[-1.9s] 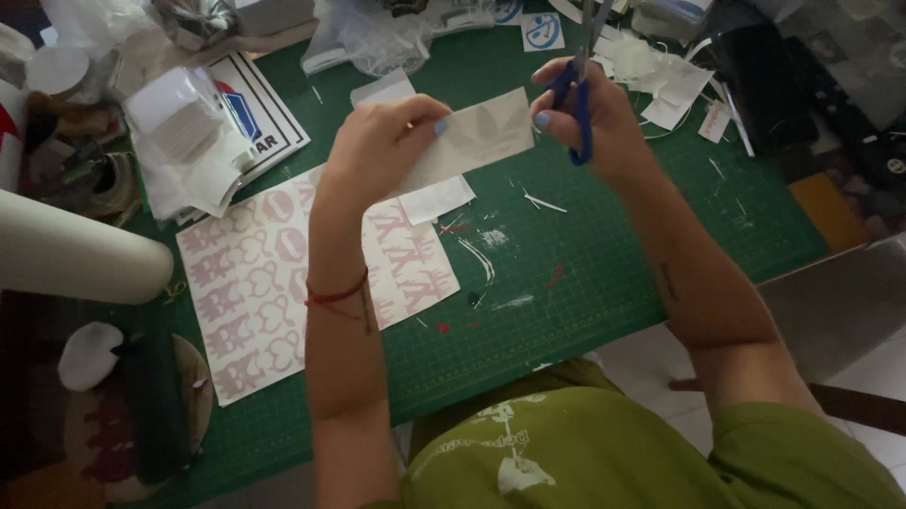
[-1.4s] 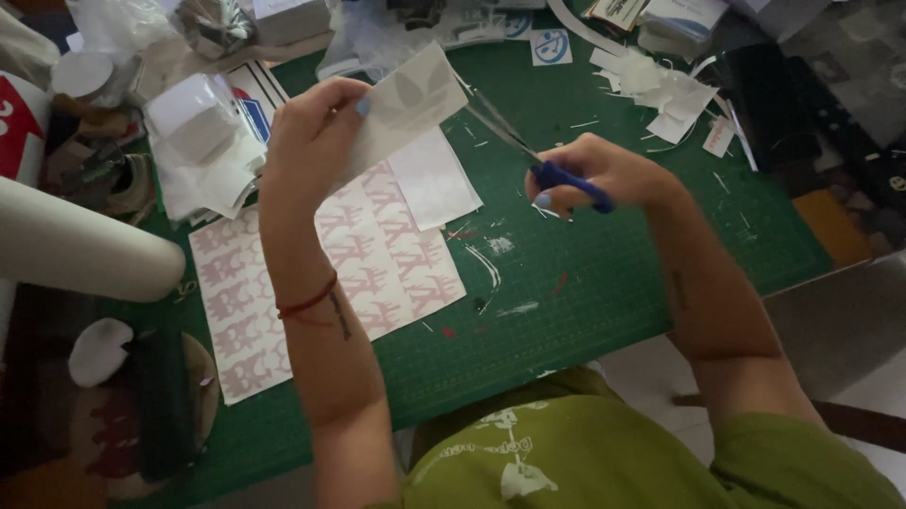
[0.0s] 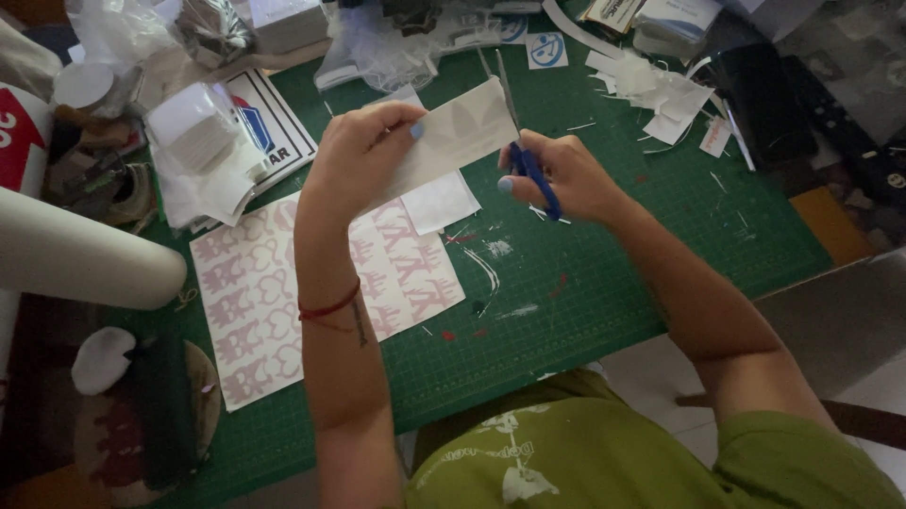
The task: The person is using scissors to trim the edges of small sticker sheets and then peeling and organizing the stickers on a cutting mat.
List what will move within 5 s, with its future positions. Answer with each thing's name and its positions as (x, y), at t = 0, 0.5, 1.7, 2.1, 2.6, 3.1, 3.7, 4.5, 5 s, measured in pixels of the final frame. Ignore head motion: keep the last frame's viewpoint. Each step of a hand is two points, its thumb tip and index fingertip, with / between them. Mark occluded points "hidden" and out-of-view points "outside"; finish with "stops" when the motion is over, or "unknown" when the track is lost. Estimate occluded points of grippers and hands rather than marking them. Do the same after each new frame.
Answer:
blue-handled scissors: (518, 144) (519, 136) (589, 83) (565, 101) (628, 62) (599, 91) (629, 66) (652, 58) (665, 47)
pale sticker strip with gray logos: (439, 140) (441, 135) (472, 161) (475, 165) (457, 148) (475, 165) (466, 150) (460, 131) (454, 126)
left hand: (412, 130)/(431, 116) (415, 125)/(433, 110) (456, 141)/(470, 135) (465, 144)/(479, 139) (437, 129)/(454, 130) (453, 144)/(470, 146) (432, 132)/(454, 131) (423, 122)/(451, 112) (420, 115)/(442, 107)
right hand: (501, 185)/(505, 174) (499, 172)/(508, 177) (534, 124)/(550, 98) (545, 123)/(555, 101) (591, 85)/(601, 62) (545, 112)/(568, 85) (599, 77)/(616, 53) (614, 78)/(632, 41) (631, 83)/(647, 36)

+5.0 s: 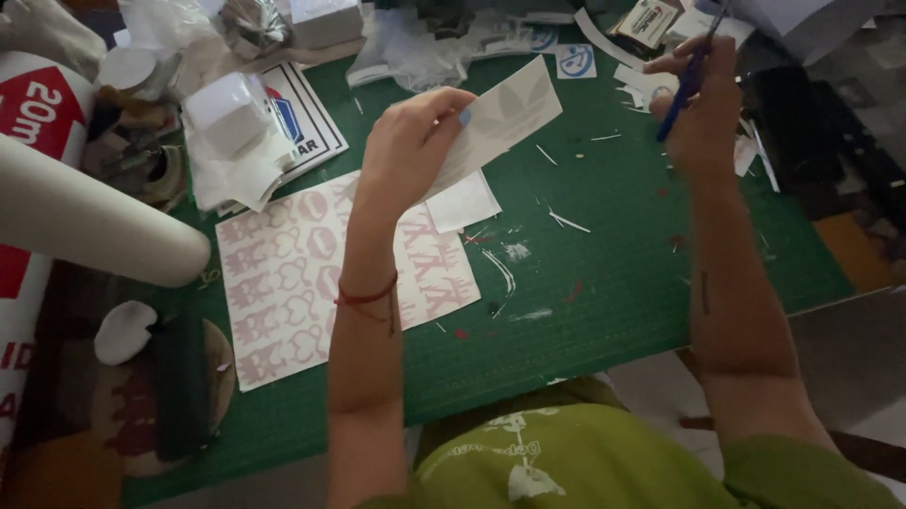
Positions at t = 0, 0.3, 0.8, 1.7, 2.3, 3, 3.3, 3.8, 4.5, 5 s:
blue-handled scissors: (698, 64) (696, 62) (556, 149) (517, 178) (519, 174) (512, 179) (506, 175) (514, 169) (494, 200) (503, 193)
pale sticker strip with gray logos: (484, 127) (485, 125) (463, 93) (496, 116) (490, 111) (464, 142) (452, 150) (398, 158) (439, 119) (464, 134)
small white rectangular sticker: hidden hidden hidden hidden hidden hidden hidden (481, 132) (472, 144) (528, 175)
left hand: (452, 115)/(474, 109) (453, 112)/(475, 104) (419, 94)/(446, 69) (452, 123)/(485, 77) (455, 112)/(469, 88) (451, 127)/(443, 51) (445, 143)/(438, 106) (399, 138)/(413, 121) (409, 105)/(442, 91) (420, 132)/(450, 91)
right hand: (660, 97)/(681, 52) (651, 82)/(671, 64) (547, 196)/(538, 168) (507, 226)/(505, 207) (508, 218)/(518, 216) (504, 212)/(512, 216) (497, 206)/(511, 211) (506, 195)/(512, 199) (499, 239)/(495, 231) (500, 234)/(504, 222)

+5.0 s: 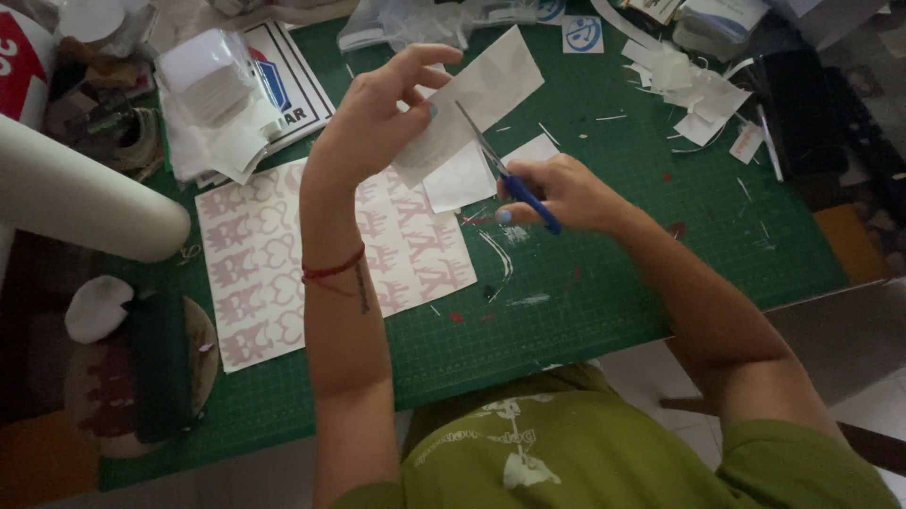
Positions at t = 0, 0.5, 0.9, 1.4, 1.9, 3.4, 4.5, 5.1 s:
blue-handled scissors: (504, 173) (505, 167) (505, 165) (501, 167) (506, 162) (647, 117) (613, 122) (613, 122)
pale sticker strip with gray logos: (467, 107) (474, 104) (473, 103) (469, 114) (459, 119) (422, 200) (425, 196) (433, 181)
small pale logo sticker: hidden hidden hidden hidden hidden (450, 108) (422, 122) (414, 112)
left hand: (420, 104)/(454, 59) (430, 101)/(461, 44) (431, 99)/(460, 39) (436, 112)/(456, 26) (441, 102)/(447, 65) (415, 164)/(441, 119) (408, 166)/(405, 121) (402, 160)/(391, 110)
right hand: (500, 216)/(504, 203) (498, 209)/(502, 205) (498, 206)/(506, 204) (495, 207)/(503, 204) (499, 200)/(511, 203) (628, 161)/(669, 75) (497, 187)/(487, 182) (488, 210)/(490, 215)

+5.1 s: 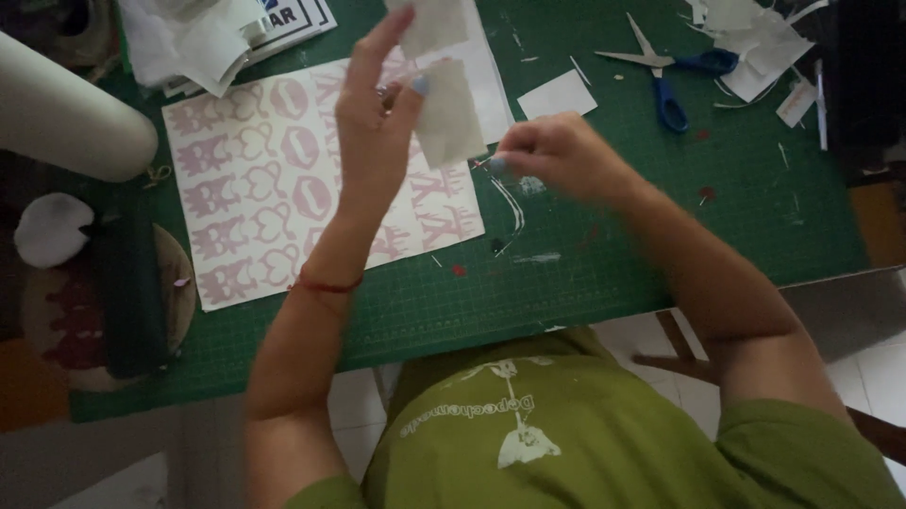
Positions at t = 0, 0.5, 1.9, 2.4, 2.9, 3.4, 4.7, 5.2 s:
pale sticker strip with gray logos: (447, 113) (436, 118) (454, 153) (464, 165) (469, 162) (486, 149) (414, 90) (433, 116)
small pale logo sticker: (432, 20) (431, 16) (491, 37) (499, 40) (509, 40) (585, 56) (414, 90) (433, 116)
left hand: (411, 83)/(404, 13) (407, 93)/(412, 21) (443, 110)/(475, 54) (455, 118)/(482, 53) (458, 120)/(488, 55) (466, 126)/(507, 79) (400, 60)/(422, 35) (445, 89)/(463, 77)
right hand: (504, 154)/(504, 160) (542, 118)/(557, 48) (663, 2)/outside (700, 2)/outside outside (606, 44)/(601, 44) (590, 52)/(587, 52) (544, 163)/(542, 113)

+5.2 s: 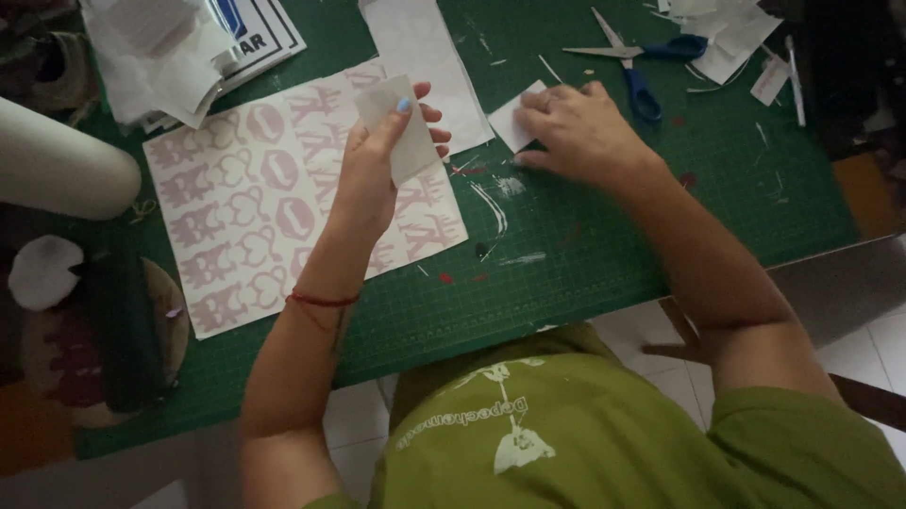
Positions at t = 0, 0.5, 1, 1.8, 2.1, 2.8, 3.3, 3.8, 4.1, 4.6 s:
pale sticker strip with gray logos: (399, 130) (407, 128) (418, 136) (451, 148) (468, 166) (389, 146) (340, 132) (321, 35) (296, 14) outside
small white rectangular sticker: (521, 117) (524, 241) (572, 203) (453, 152) (464, 168) (376, 150) (324, 136) (298, 39) (271, 19) (184, 3)
small pale logo sticker: (399, 130) (407, 128) (418, 136) hidden hidden hidden hidden hidden hidden hidden
left hand: (407, 104)/(426, 89) (418, 106)/(437, 93) (435, 118)/(452, 106) (460, 136)/(477, 141) (472, 153)/(493, 144) (365, 155)/(362, 169) (292, 146)/(255, 119) (149, 88)/(155, 91) (143, 66)/(143, 54) (204, 113)/(173, 53)
right hand: (520, 165)/(514, 116) (543, 306)/(509, 249) (593, 208)/(583, 203) (482, 195)/(462, 189) (482, 146)/(471, 115) (408, 133)/(403, 125) (377, 120)/(373, 114) (350, 31)/(346, 26) (325, 20)/(323, 8) outside

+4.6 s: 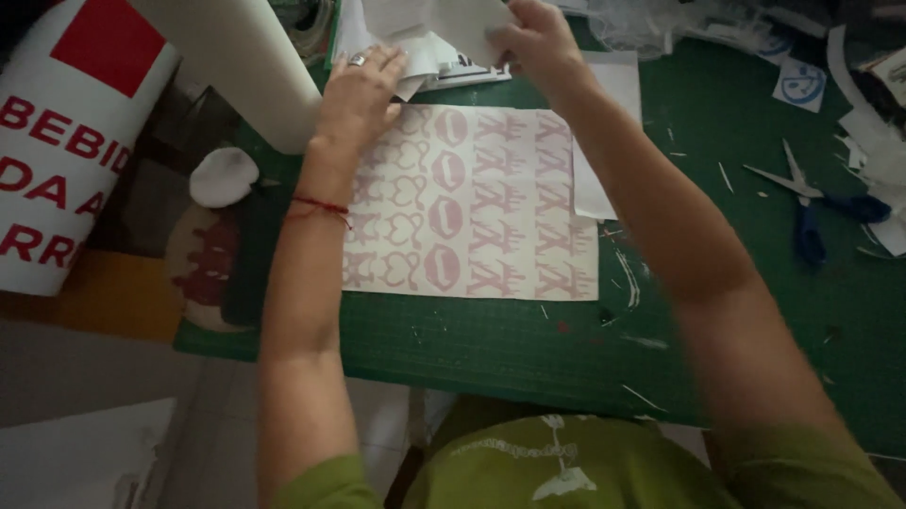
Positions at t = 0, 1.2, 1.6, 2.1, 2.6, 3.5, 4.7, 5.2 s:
pale sticker strip with gray logos: (470, 24) (469, 26) (482, 52) (519, 49) (500, 90) (478, 169) (439, 52) hidden
small white rectangular sticker: (470, 24) (469, 26) (482, 52) (519, 49) (500, 90) (478, 169) (439, 52) hidden
small whitish sticker piece: (412, 73) (465, 71) (467, 85) (465, 89) (489, 103) (478, 169) (439, 52) hidden
left hand: (400, 106)/(405, 51) (454, 70)/(449, 44) (465, 85)/(458, 60) (459, 94)/(453, 71) (477, 89)/(447, 65) (478, 177)/(478, 170) (367, 95)/(379, 82) (446, 187)/(457, 171)
right hand: (489, 29)/(488, 12) (488, 43)/(483, 22) (501, 58)/(508, 42) (535, 71)/(539, 51) (509, 89)/(503, 85) (507, 158)/(504, 169) (456, 36)/(471, 20) unknown

